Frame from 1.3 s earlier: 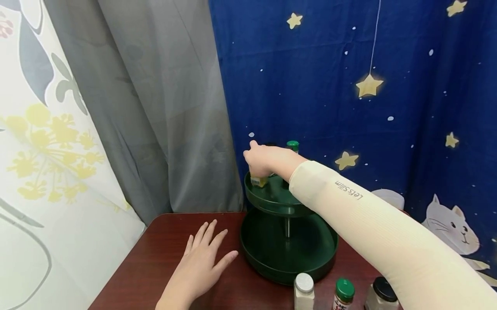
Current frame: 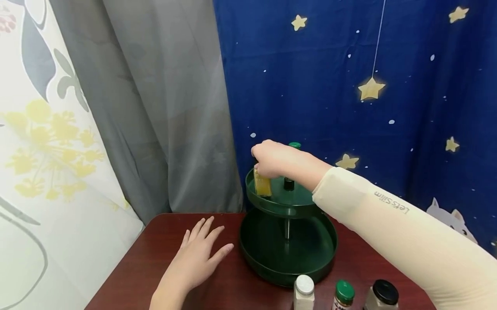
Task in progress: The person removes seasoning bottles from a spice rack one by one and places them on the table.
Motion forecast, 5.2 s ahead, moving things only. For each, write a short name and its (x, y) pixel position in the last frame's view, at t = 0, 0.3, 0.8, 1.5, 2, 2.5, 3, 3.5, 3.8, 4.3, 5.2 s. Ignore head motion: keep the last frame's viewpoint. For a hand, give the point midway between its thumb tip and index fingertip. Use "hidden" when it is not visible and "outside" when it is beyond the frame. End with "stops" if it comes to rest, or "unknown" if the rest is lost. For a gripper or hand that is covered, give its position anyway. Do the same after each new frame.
black-capped bottle of yellow spice: (262, 180) (261, 168) (261, 167) (248, 225) (258, 281) (262, 293) (268, 300) (268, 301) (269, 301) (269, 300) (269, 295)
right hand: (249, 163) (249, 152) (250, 147) (235, 207) (248, 272) (252, 283) (258, 292) (258, 292) (258, 292) (256, 287) (244, 189)

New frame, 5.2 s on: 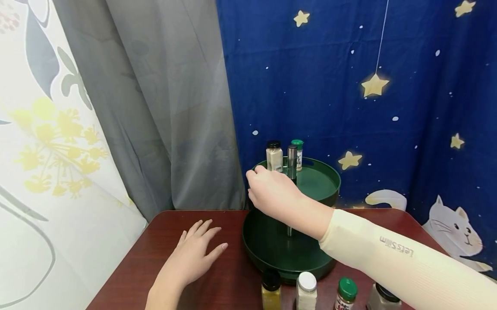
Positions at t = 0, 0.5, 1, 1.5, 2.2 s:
left hand: (220, 239) (219, 239) (224, 233) (227, 218) (232, 221)
right hand: (246, 188) (248, 192) (266, 203) (287, 207) (312, 205)

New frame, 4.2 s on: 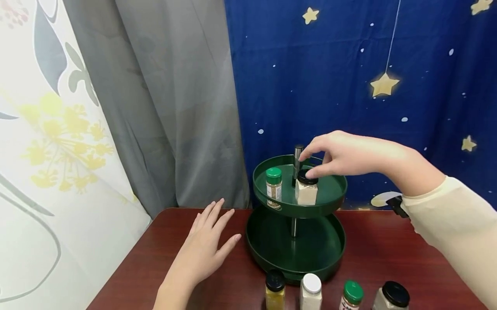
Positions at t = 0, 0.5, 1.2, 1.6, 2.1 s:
black-capped bottle of beige powder: (306, 189) (306, 188) (305, 181) (306, 165) (300, 145)
right hand: (298, 171) (295, 182) (295, 168) (298, 150) (299, 133)

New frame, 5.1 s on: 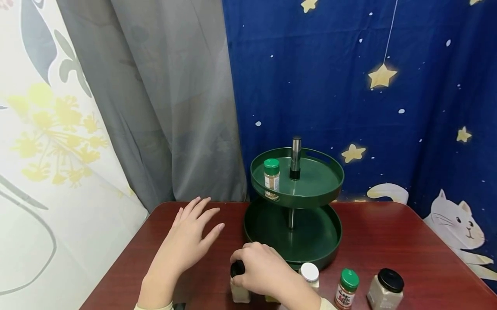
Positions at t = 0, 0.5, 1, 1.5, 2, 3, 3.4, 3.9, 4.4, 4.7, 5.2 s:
black-capped bottle of beige powder: (240, 283) (240, 284) (240, 284) (240, 284) (239, 284) (240, 283) (239, 282) (239, 282) (240, 295) stops
left hand: (216, 219) (218, 220) (219, 221) (219, 222) (219, 222) (218, 217) (218, 218) (218, 219) (210, 218) (202, 223) (200, 237)
right hand: (227, 278) (227, 278) (227, 276) (227, 277) (227, 278) (228, 278) (227, 276) (227, 278) (241, 209) (260, 169) (260, 166)

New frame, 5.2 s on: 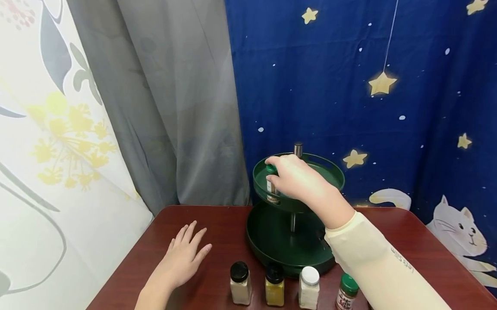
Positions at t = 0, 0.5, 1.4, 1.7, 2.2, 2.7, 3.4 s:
small green-capped seasoning bottle: (272, 183) (274, 177) (229, 218) (219, 246) (215, 274) (212, 280) (210, 282)
right hand: (262, 171) (265, 166) (221, 208) (212, 240) (205, 268) (200, 272) (196, 276)

